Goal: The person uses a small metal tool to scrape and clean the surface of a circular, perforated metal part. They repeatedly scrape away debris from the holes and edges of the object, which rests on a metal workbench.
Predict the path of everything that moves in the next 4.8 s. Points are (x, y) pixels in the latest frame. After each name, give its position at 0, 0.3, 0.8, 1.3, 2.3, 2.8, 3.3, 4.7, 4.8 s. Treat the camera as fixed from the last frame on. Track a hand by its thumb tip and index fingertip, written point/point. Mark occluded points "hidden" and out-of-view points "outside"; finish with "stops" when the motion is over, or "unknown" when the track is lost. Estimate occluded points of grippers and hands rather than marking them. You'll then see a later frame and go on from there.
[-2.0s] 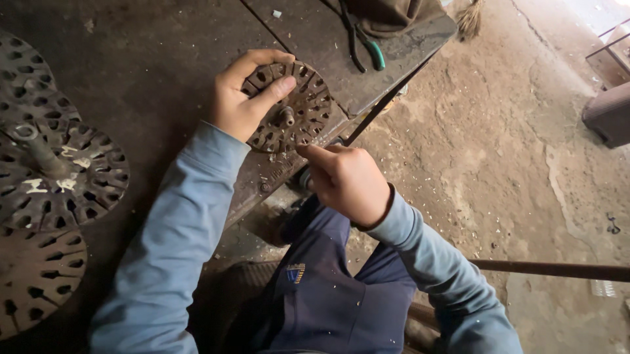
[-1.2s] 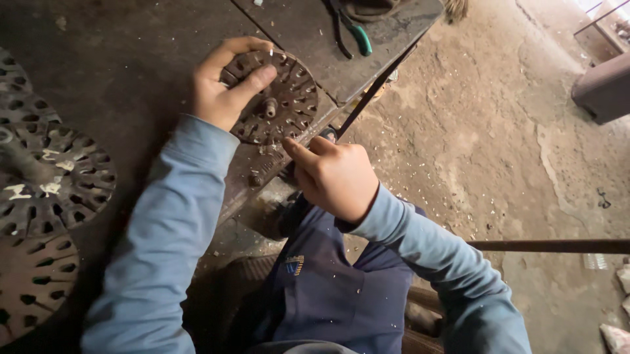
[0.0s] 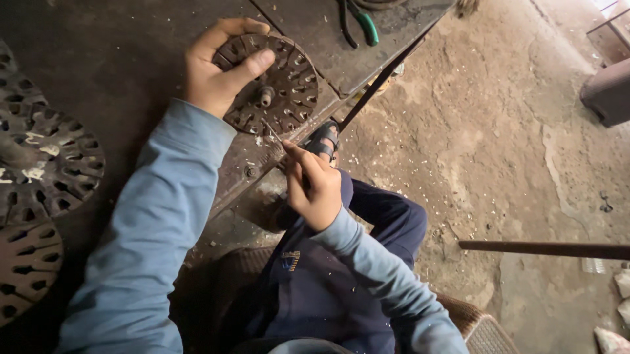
thin metal scraping tool: (285, 145) (284, 146) (284, 150) (271, 142) (274, 148) (273, 155) (275, 155) (276, 112) (275, 116)
left hand: (267, 58)/(259, 31) (269, 62)/(262, 35) (265, 62)/(256, 37) (276, 70)/(258, 36) (285, 68)/(264, 34) (271, 61)/(246, 27) (270, 61)/(246, 26) (273, 62)/(250, 29) (275, 65)/(255, 33)
right hand: (294, 163)/(286, 142) (293, 165)/(286, 145) (302, 174)/(288, 151) (284, 168)/(273, 147) (286, 164)/(276, 146) (281, 162)/(276, 149) (283, 160)/(277, 151) (303, 121)/(290, 115) (292, 124)/(287, 120)

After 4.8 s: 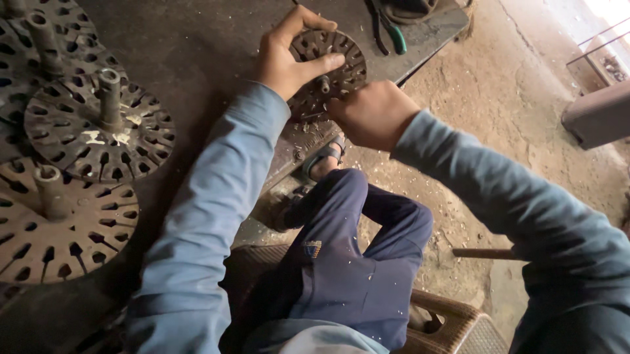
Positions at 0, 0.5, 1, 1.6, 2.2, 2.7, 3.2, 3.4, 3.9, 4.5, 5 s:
small round slotted metal disc with shaft: (323, 75) (320, 70) (322, 76) (324, 72) (325, 77) (337, 73) (340, 71) (334, 74) (336, 75) (334, 71) (337, 76)
thin metal scraping tool: (328, 106) (329, 112) (331, 119) (322, 117) (372, 106) (336, 142) (332, 132) (332, 141) (332, 135) (337, 129) (348, 138)
left hand: (338, 60)/(327, 31) (335, 57)/(321, 26) (337, 61)/(322, 29) (338, 58)/(322, 28) (338, 60)/(319, 29) (346, 50)/(324, 29) (347, 50)/(322, 29) (347, 51)/(322, 32) (345, 50)/(341, 23) (341, 48)/(336, 19) (343, 49)/(334, 29)
right hand: (343, 114)/(338, 111) (327, 115)/(334, 111) (341, 125)/(358, 124) (330, 124)/(331, 123) (370, 118)/(360, 132) (340, 151)/(337, 134) (325, 149)/(333, 130) (331, 146)/(335, 127) (333, 144)/(331, 123) (335, 148)/(336, 126) (349, 144)/(348, 123)

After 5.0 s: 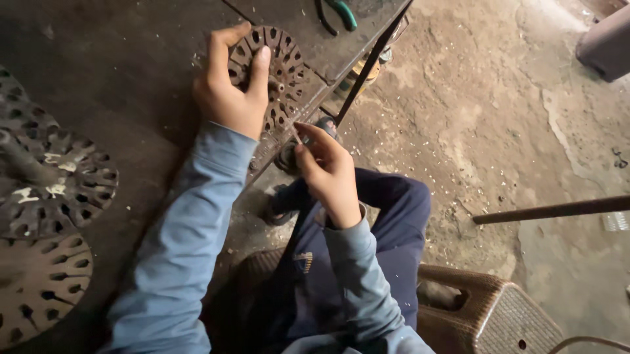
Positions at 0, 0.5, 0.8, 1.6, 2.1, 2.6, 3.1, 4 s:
thin metal scraping tool: (298, 140) (294, 135) (289, 134) (282, 133) (303, 128) (302, 129) (297, 127) (297, 129)
left hand: (262, 47)/(243, 28) (267, 58)/(254, 17) (265, 59)/(253, 26) stops
right hand: (300, 146)/(296, 123) (297, 139)/(286, 127) (291, 144)/(287, 129) (283, 143)/(281, 131) (310, 140)/(303, 125) (304, 133)/(300, 127) (294, 138)/(294, 129) (299, 136)/(294, 127)

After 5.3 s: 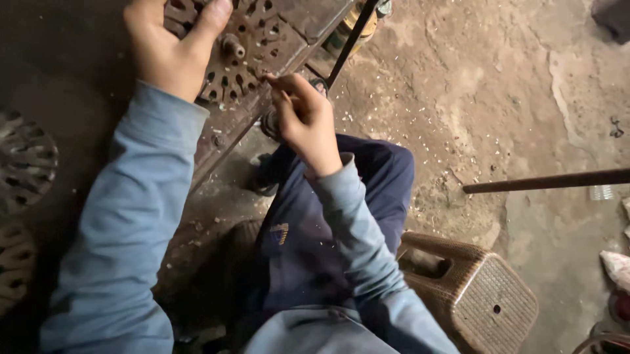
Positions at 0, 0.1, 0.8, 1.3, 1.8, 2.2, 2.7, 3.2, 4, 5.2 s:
right hand: (276, 99)/(272, 91) (276, 95)/(272, 87) (292, 105)/(267, 82) (285, 108)/(276, 95) (300, 105)/(277, 81) (312, 109)/(274, 84) (301, 109)/(278, 89) (301, 115)/(276, 87) (287, 118)/(271, 86) (299, 123)/(277, 91)

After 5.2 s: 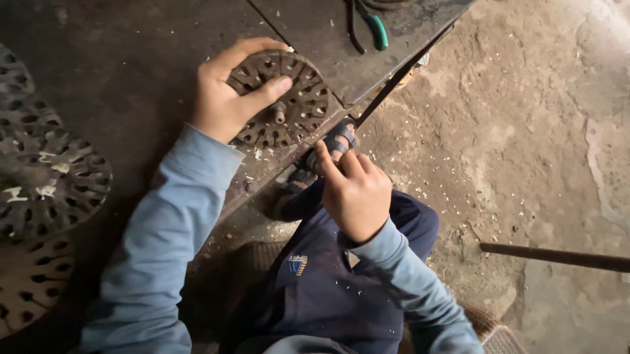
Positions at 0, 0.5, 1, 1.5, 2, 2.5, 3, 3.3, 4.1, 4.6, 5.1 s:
small round slotted metal disc with shaft: (277, 99) (276, 101) (282, 107) (279, 101) (278, 99) (280, 97) (282, 94) (282, 94) (273, 86) stops
thin metal scraping tool: (318, 142) (304, 135) (319, 143) (313, 146) (314, 142) (323, 171) (319, 140) (314, 134) (311, 129) (306, 117) (307, 120)
left hand: (285, 81)/(279, 47) (288, 85)/(282, 51) (293, 90)/(288, 56) (289, 85)/(285, 55) (287, 83)/(283, 53) (285, 79)/(280, 45) (287, 72)/(282, 38) (285, 68)/(280, 38) (274, 62)/(269, 31) (271, 58)/(263, 27) (271, 57)/(262, 26)
right hand: (330, 170)/(316, 143) (310, 156)/(312, 143) (333, 160)/(314, 151) (333, 170)/(319, 151) (332, 160)/(318, 144) (324, 184)/(322, 158) (315, 155)/(318, 135) (308, 148)/(310, 135) (310, 144)/(312, 128) (293, 132)/(297, 124) (305, 127)/(308, 117)

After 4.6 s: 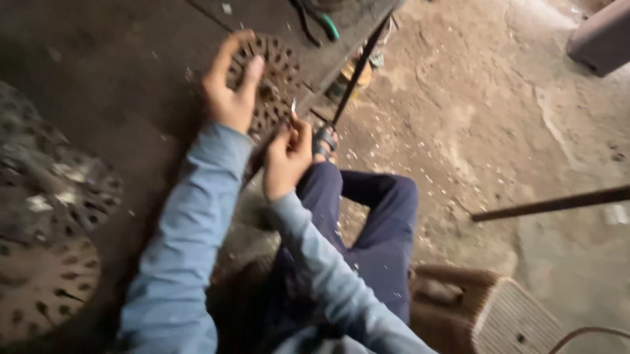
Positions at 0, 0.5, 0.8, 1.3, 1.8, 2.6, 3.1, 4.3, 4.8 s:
thin metal scraping tool: (293, 114) (295, 116) (296, 112) (295, 115) (296, 112) (342, 231) hidden (268, 71) (267, 64)
left hand: (257, 62)/(248, 39) (257, 61)/(246, 38) (255, 56)/(244, 33) (257, 59)/(248, 35) (260, 58)/(250, 35) (245, 47)/(253, 43) (254, 63)/(249, 45) (265, 75)/(259, 34) (261, 80)/(258, 35)
right hand: (285, 129)/(287, 122) (294, 122)/(295, 114) (296, 118)/(295, 107) (296, 130)/(294, 110) (298, 128)/(296, 110) (358, 211)/(334, 212) (425, 243)/(395, 247) (281, 97)/(271, 66) (278, 100)/(265, 68)

